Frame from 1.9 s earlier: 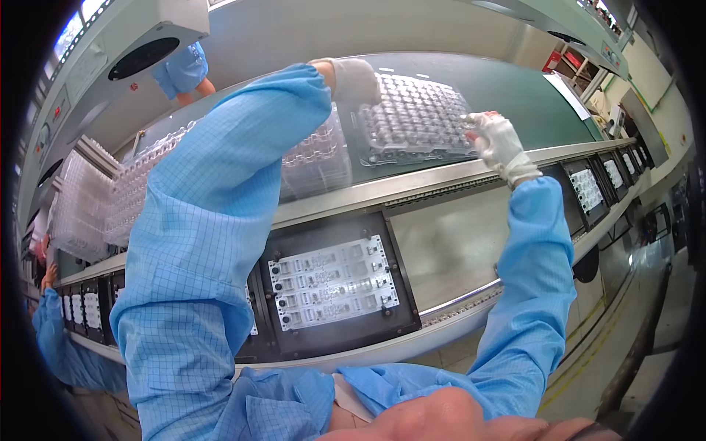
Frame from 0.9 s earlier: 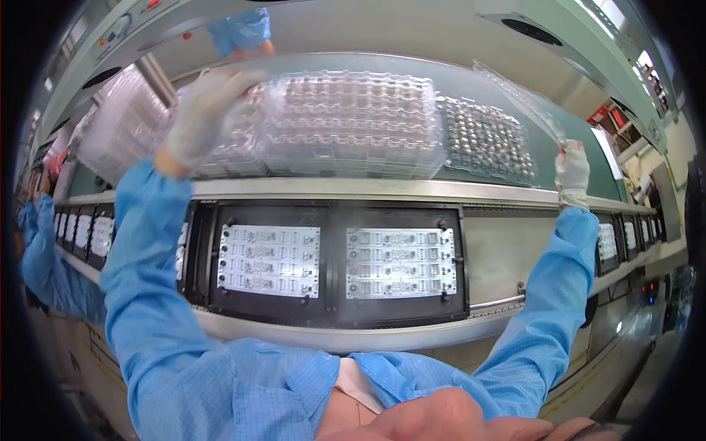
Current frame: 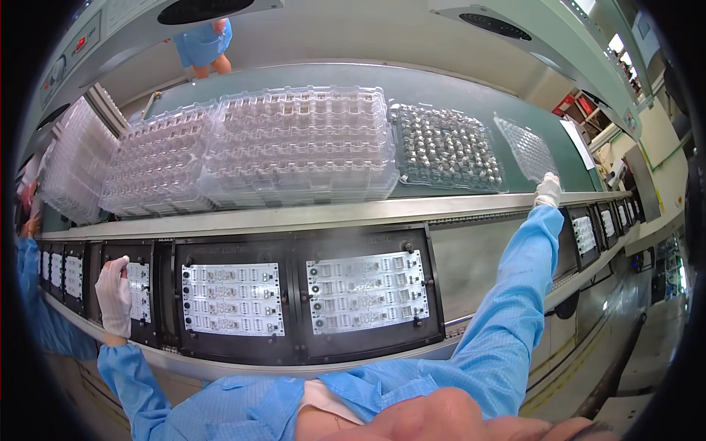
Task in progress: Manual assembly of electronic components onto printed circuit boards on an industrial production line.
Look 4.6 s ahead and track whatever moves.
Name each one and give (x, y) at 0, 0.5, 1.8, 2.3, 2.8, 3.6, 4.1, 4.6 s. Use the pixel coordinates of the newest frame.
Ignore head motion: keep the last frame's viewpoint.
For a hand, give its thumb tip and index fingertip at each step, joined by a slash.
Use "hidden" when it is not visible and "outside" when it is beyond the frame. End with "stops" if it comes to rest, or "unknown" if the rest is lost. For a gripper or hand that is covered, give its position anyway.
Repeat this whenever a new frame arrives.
left hand: (124, 270)/(124, 256) (155, 263)/(163, 248) (219, 345)/(228, 337) (224, 321)/(233, 304) (175, 291)/(175, 274) (155, 162)/(158, 149) (186, 119)/(198, 106) (148, 233)/(150, 214)
right hand: (547, 183)/(547, 181) (515, 170)/(515, 155) (446, 249)/(437, 253) (378, 283)/(355, 262) (375, 271)/(359, 250) (271, 226)/(249, 200) (286, 146)/(270, 123) (295, 105)/(292, 92)

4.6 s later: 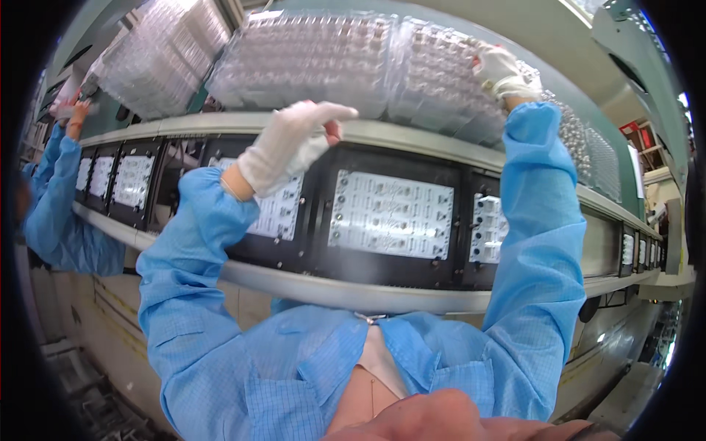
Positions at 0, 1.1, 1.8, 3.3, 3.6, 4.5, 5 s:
small metal USB connector: hidden (461, 182) (430, 193) (438, 196) stops
small metal USB connector: hidden hidden hidden hidden hidden (416, 143) (448, 207)
left hand: (332, 135)/(351, 115) (352, 181)/(370, 172) (353, 181)/(369, 164) (347, 27)/(365, 18) (352, 25)/(366, 17) (349, 202)/(363, 192) (353, 204)/(367, 196)
right hand: (479, 61)/(474, 49) (473, 192)/(462, 159) (442, 195)/(419, 166) (476, 140)/(458, 108) (454, 49)/(442, 25) (423, 149)/(407, 116) (449, 215)/(446, 189)

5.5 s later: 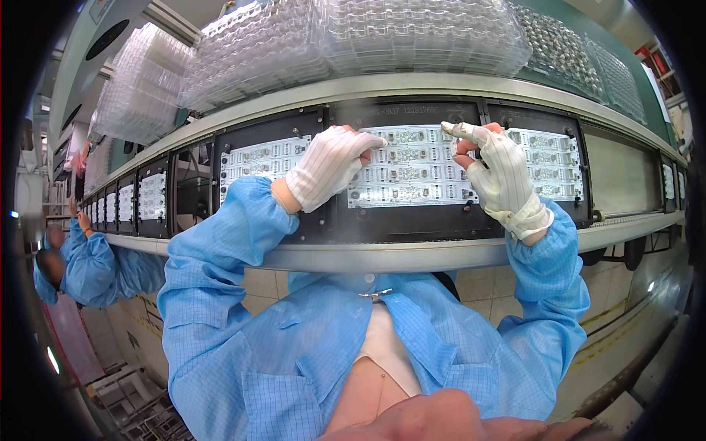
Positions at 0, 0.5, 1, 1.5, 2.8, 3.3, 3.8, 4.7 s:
small metal USB connector: (459, 153) (464, 154) (453, 157) (452, 153) (477, 144) stops
left hand: (362, 159)/(380, 142) (368, 159)/(383, 148) (361, 166)/(376, 144) (336, 196)/(353, 186) (352, 238)/(365, 228) (358, 230)/(373, 220) (339, 22)/(360, 3) (399, 155)/(414, 141)
right hand: (463, 159)/(456, 128) (471, 160)/(460, 129) (467, 159)/(442, 126) (469, 156)/(441, 123) (489, 113)/(465, 87) outside outside (502, 117)/(500, 93)

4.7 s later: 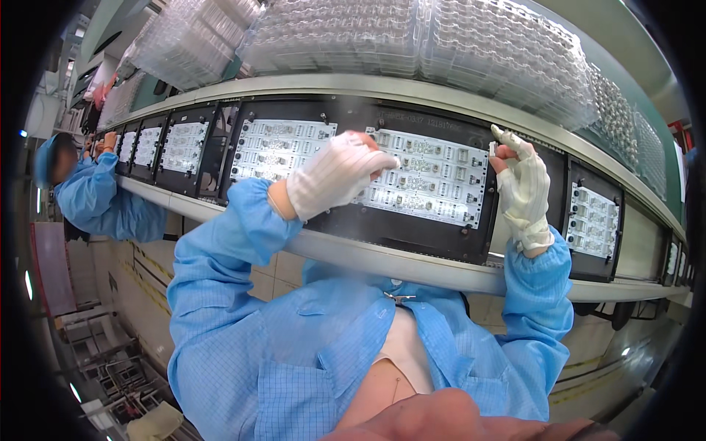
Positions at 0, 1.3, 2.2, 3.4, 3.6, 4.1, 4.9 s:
small metal USB connector: (493, 148) (467, 196) (458, 188) (468, 193) stops
left hand: (377, 171)/(394, 162) (361, 161)/(376, 145) (353, 143)/(366, 129) outside (375, 12)/outside (388, 198)/(407, 186) (372, 193)/(396, 182)
right hand: (496, 159)/(500, 134) (485, 193)/(484, 149) (486, 203)/(467, 165) (546, 45)/(539, 22) (527, 20)/(524, 7) (525, 11)/outside (499, 165)/(496, 132)

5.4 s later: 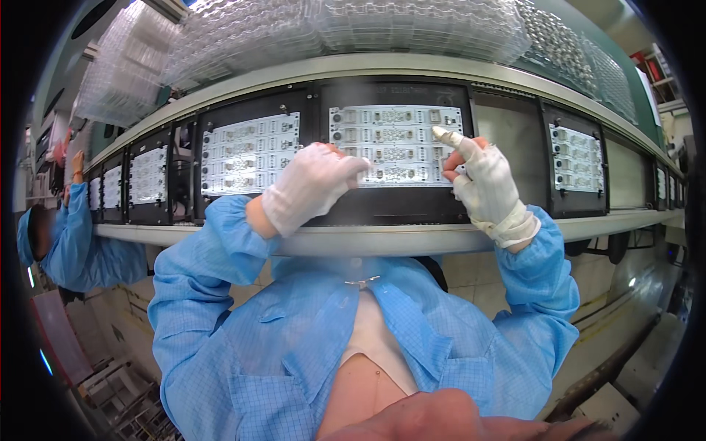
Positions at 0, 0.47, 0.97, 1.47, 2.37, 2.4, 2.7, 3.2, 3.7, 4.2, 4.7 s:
left hand: (348, 182)/(363, 166) (328, 203)/(346, 184) (334, 228)/(352, 215) (329, 221)/(345, 212) (365, 130)/(379, 110) (366, 130)/(379, 110) (369, 128)/(380, 109) (374, 145)/(387, 131) (378, 157)/(390, 147) (384, 182)/(396, 168) (362, 159)/(380, 143)
right hand: (457, 172)/(438, 134) (465, 177)/(431, 148) (469, 188)/(439, 159) (488, 150)/(473, 127) (461, 125)/(434, 99) (468, 126)/(440, 97) (446, 142)/(422, 122) (454, 150)/(430, 130) (455, 167)/(435, 146) (463, 177)/(438, 150) (437, 75)/(404, 56)

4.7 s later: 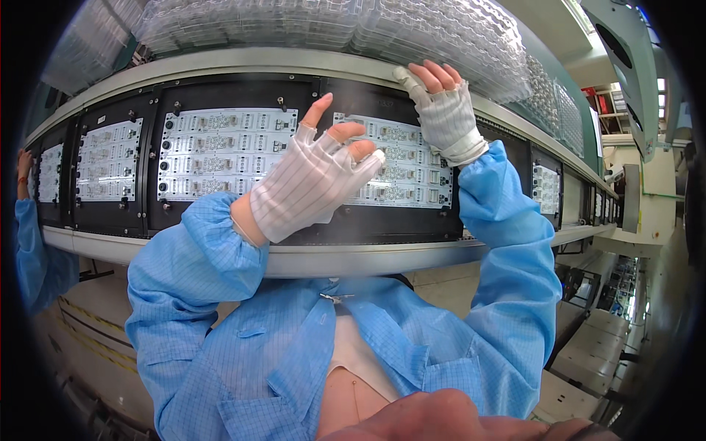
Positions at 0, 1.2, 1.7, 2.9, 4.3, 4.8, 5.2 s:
left hand: (346, 175)/(371, 160) (303, 104)/(344, 95) (278, 89)/(318, 71) (333, 159)/(323, 147) (311, 154)/(362, 146) (318, 179)/(358, 173) (322, 194)/(359, 188)
right hand: (425, 96)/(401, 70) (419, 120)/(390, 74) (347, 103)/(322, 77) (465, 149)/(469, 112) (465, 173)/(474, 146) (464, 170)/(469, 151) (468, 173)/(475, 149)

